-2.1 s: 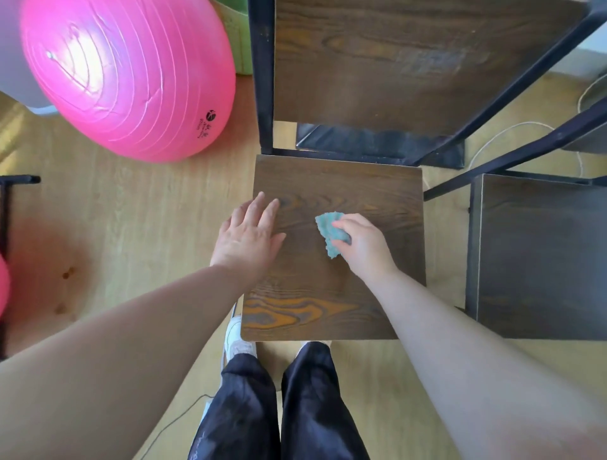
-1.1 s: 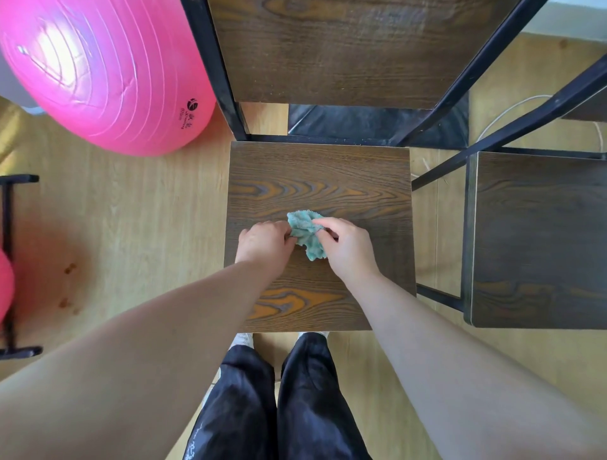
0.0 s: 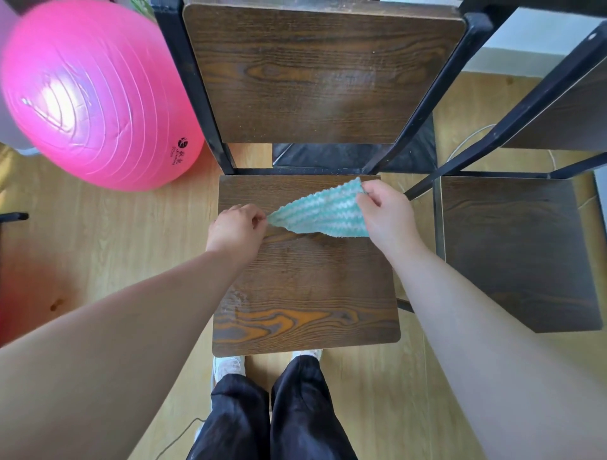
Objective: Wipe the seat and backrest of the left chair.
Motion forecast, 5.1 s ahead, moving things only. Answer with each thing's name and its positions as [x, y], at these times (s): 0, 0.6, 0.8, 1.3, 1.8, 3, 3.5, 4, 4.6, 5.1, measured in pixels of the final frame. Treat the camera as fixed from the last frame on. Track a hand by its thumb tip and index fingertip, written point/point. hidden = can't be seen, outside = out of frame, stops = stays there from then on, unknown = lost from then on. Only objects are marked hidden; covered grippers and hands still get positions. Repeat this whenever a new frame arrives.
small teal cleaning cloth: [324, 212] [305, 244] [288, 250] [307, 245] [300, 241] [238, 83] [210, 69] [239, 155] [272, 28] [270, 88]
left hand: [262, 216]/[264, 220] [232, 260]/[224, 226] [226, 261]/[217, 226] [233, 258]/[223, 225] [231, 260]/[218, 228] [205, 222]/[192, 185] [200, 229]/[184, 191] [202, 222]/[185, 185] [214, 112]/[185, 39] [240, 128]/[229, 63]
right hand: [362, 193]/[356, 187] [278, 245]/[275, 242] [285, 239]/[284, 232] [314, 245]/[318, 233] [297, 242]/[301, 236] [251, 90]/[251, 63] [232, 67]/[224, 55] [244, 153]/[253, 161] [292, 48]/[287, 15] [284, 92]/[273, 96]

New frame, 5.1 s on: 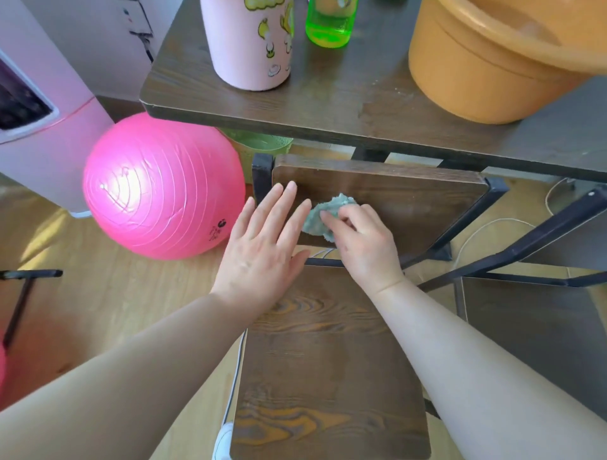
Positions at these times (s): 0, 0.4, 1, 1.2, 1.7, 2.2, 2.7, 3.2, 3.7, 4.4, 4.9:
small teal cleaning cloth: [324, 214] [307, 253] [312, 178] [301, 176] [272, 239] [293, 260] [381, 179] [350, 230] [354, 252] [389, 219] [368, 260]
left hand: [300, 248]/[299, 201] [282, 301]/[273, 258] [270, 269]/[245, 222] [262, 266]/[240, 219] [255, 278]/[236, 236] [269, 282]/[251, 235] [335, 243]/[328, 183] [314, 223]/[314, 170] [326, 228]/[319, 169] [357, 223]/[351, 164] [363, 224]/[350, 164]
right hand: [337, 219]/[326, 219] [318, 258]/[315, 250] [330, 184]/[329, 168] [318, 182]/[314, 170] [275, 239]/[281, 243] [299, 263]/[296, 260] [400, 189]/[395, 173] [360, 240]/[356, 229] [363, 260]/[358, 248] [393, 232]/[395, 217] [368, 265]/[366, 266]

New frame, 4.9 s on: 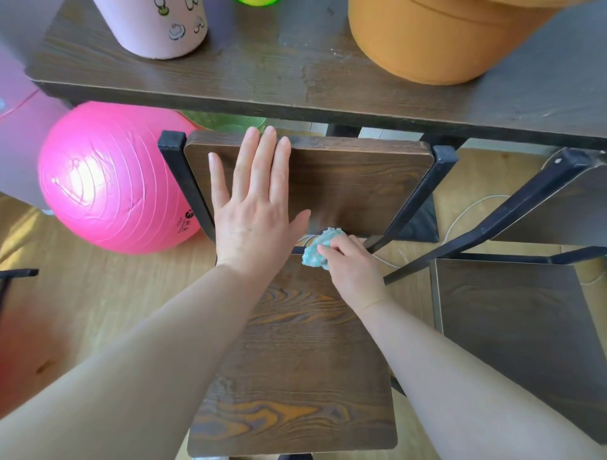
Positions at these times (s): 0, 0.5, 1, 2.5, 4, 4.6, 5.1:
small teal cleaning cloth: [321, 247] [371, 162] [346, 228] [360, 244] [360, 260] [436, 130] [364, 127]
left hand: [299, 207]/[273, 140] [293, 208]/[272, 141] [315, 190]/[272, 139] [308, 201]/[272, 142] [303, 203]/[271, 144] [255, 214]/[250, 148] [194, 220]/[168, 151]
right hand: [320, 252]/[320, 253] [393, 168]/[388, 153] [344, 235]/[347, 232] [367, 254]/[365, 243] [369, 265]/[368, 256] [456, 130]/[466, 108] [371, 130]/[386, 123]

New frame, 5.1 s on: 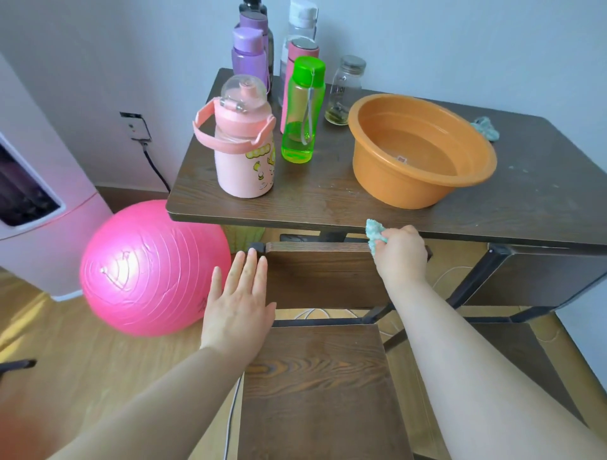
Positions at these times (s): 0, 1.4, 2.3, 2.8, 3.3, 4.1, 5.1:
small teal cleaning cloth: [376, 235] [276, 307] [410, 247] [346, 239] [284, 239] [428, 256] [279, 255]
left hand: [273, 299]/[259, 254] [193, 310]/[215, 293] [302, 283]/[290, 249] [284, 277]/[266, 243] [258, 291]/[234, 254] [275, 300]/[244, 265] [243, 303]/[216, 264]
right hand: [381, 238]/[388, 233] [287, 306]/[284, 298] [416, 239]/[419, 239] [353, 239]/[358, 234] [290, 242]/[293, 240] [438, 243]/[436, 239] [284, 252]/[285, 240]

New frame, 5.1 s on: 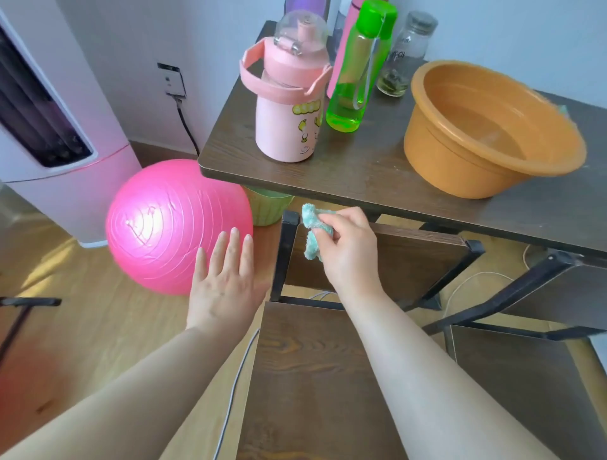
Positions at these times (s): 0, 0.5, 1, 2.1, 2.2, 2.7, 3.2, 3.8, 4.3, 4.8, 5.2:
small teal cleaning cloth: [314, 229] [293, 229] [276, 289] [320, 274] [313, 280] [372, 307] [431, 253] [338, 299] [370, 249] [340, 280] [374, 296]
left hand: [269, 274]/[245, 229] [249, 276]/[226, 232] [244, 297]/[225, 257] [292, 319]/[273, 281] [291, 320]/[273, 282] [303, 326]/[283, 288] [337, 317]/[315, 279] [331, 320]/[308, 282] [332, 322]/[310, 280] [324, 321]/[303, 279] [336, 329]/[317, 284]
right hand: [320, 226]/[322, 213] [287, 244]/[290, 240] [274, 296]/[274, 296] [321, 283]/[321, 277] [314, 291]/[313, 285] [371, 316]/[372, 312] [431, 257]/[442, 245] [343, 306]/[341, 298] [374, 260]/[375, 250] [342, 288]/[341, 279] [378, 306]/[377, 295]

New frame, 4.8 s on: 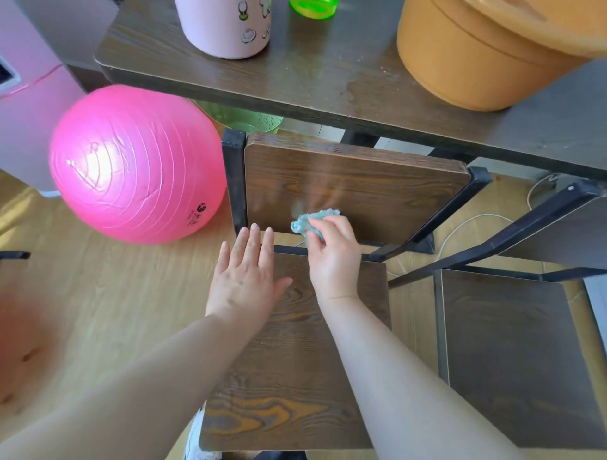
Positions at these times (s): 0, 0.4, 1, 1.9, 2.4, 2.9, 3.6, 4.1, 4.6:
small teal cleaning cloth: [311, 222] [350, 239] [446, 190] [371, 280] [315, 270] [210, 291] [342, 343] [213, 345] [298, 291]
left hand: [290, 269]/[265, 221] [304, 277]/[281, 227] [403, 262]/[389, 205] [289, 291]/[271, 252] [248, 292]/[232, 256] [194, 307]/[180, 269] [213, 339]/[208, 298] [181, 344]/[171, 303] [200, 325]/[188, 285]
right hand: [313, 231]/[312, 220] [354, 250]/[354, 238] [447, 197]/[456, 185] [378, 275]/[380, 275] [317, 275]/[324, 267] [218, 298]/[213, 289] [345, 344]/[350, 339] [219, 352]/[217, 343] [305, 293]/[304, 285]

